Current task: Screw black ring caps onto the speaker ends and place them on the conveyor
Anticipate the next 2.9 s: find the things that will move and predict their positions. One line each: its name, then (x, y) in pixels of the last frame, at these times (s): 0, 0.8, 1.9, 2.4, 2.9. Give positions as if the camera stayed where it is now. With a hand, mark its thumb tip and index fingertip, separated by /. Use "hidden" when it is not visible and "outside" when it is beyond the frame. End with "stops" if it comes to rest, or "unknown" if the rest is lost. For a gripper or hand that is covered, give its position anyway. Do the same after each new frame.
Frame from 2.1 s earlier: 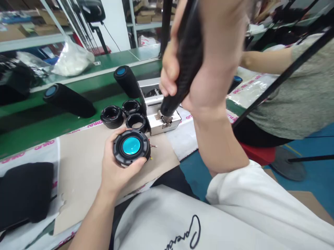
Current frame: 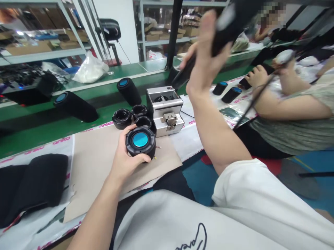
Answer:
black electric screwdriver: hidden (193, 88) hidden hidden (197, 65)
black cylindrical speaker with blue end: (141, 142) (141, 144) (139, 145) (141, 152) (140, 144)
left hand: (154, 158)/(135, 127) (154, 157)/(135, 127) (150, 160)/(137, 130) (153, 156)/(140, 146) (153, 157)/(135, 127)

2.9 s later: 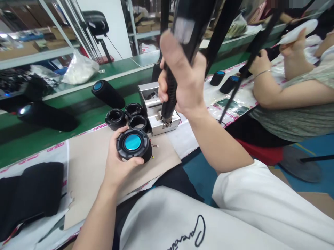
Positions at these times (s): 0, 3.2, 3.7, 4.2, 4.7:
black electric screwdriver: (182, 52) hidden hidden (154, 16) (133, 124)
black cylindrical speaker with blue end: (134, 145) (92, 103) stops
black cylindrical speaker with blue end: hidden (38, 123) (44, 133) (53, 147) (113, 158)
black plastic ring cap: (138, 123) (138, 123) (138, 123) (138, 123) (135, 129)
left hand: (146, 159)/(126, 128) (9, 83)/outside unknown

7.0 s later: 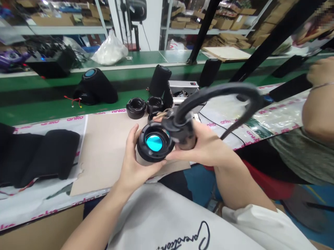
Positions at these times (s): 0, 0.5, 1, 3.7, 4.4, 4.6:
black electric screwdriver: (182, 131) (169, 129) (168, 132) (237, 65) (234, 64) (232, 64)
black cylindrical speaker with blue end: (154, 146) (155, 146) (155, 148) (146, 142) (148, 138) (150, 138)
black plastic ring cap: (156, 142) (154, 144) (153, 145) (150, 139) (151, 136) (151, 136)
left hand: (165, 162)/(136, 124) (168, 161)/(143, 124) (168, 172)/(146, 124) (165, 148)/(146, 121) (166, 157)/(146, 119) (168, 155)/(146, 120)
right hand: (166, 154)/(163, 127) (165, 158)/(158, 130) (161, 157)/(158, 127) (237, 35)/(225, 68) unknown

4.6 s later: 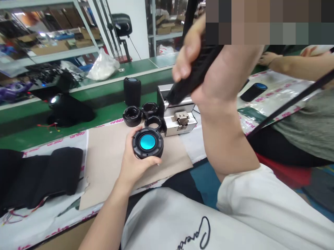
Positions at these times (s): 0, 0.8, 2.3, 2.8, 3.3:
black electric screwdriver: (198, 69) (208, 74) hidden hidden (226, 74)
black cylindrical speaker with blue end: (148, 144) (143, 148) (149, 143) (153, 150) (146, 144)
left hand: (163, 158)/(140, 128) (163, 157)/(140, 128) (163, 161)/(142, 130) (164, 155)/(152, 148) (163, 155)/(140, 128)
right hand: outside (195, 72)/(196, 88) unknown

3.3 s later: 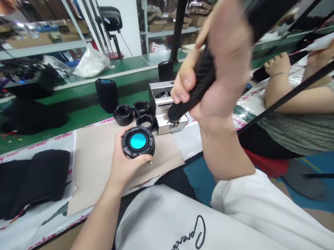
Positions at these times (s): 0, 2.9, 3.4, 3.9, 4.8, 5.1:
black electric screwdriver: (209, 69) hidden hidden (144, 52) (139, 117) (150, 123)
black cylindrical speaker with blue end: (138, 143) (84, 102) stops
black cylindrical speaker with blue end: hidden outside (18, 119) (44, 126) (113, 156) (126, 154)
black plastic ring cap: (147, 123) (147, 123) (147, 123) (147, 123) (142, 128) (138, 123)
left hand: (154, 153)/(131, 127) (43, 84)/(18, 86) unknown

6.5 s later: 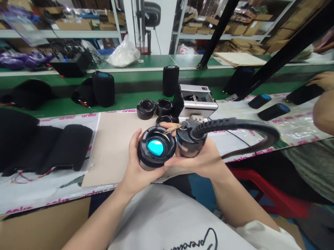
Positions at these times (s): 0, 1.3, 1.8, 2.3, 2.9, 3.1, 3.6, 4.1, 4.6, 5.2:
black electric screwdriver: (189, 139) (170, 136) (175, 137) (176, 136) (176, 137) (180, 137) (176, 141) (237, 119) (174, 132) (174, 132)
black plastic ring cap: (157, 144) (155, 147) (154, 146) (152, 147) (152, 147) (152, 146) (154, 147) (192, 121) (154, 145) (155, 146)
left hand: (167, 167)/(139, 130) (168, 173)/(141, 125) (166, 163)/(154, 129) (169, 161)/(152, 130) (160, 164)/(159, 129) (160, 166)/(158, 129) (165, 168)/(146, 126) (165, 167)/(148, 130) (165, 168)/(147, 130) (170, 169)/(153, 126)
right hand: (160, 163)/(164, 129) (164, 158)/(162, 135) (163, 158)/(162, 128) (161, 160)/(163, 130) (160, 161)/(164, 132) (163, 162)/(166, 130) (157, 166)/(164, 134) (189, 143)/(209, 109) (162, 158)/(159, 128) (165, 156)/(162, 125)

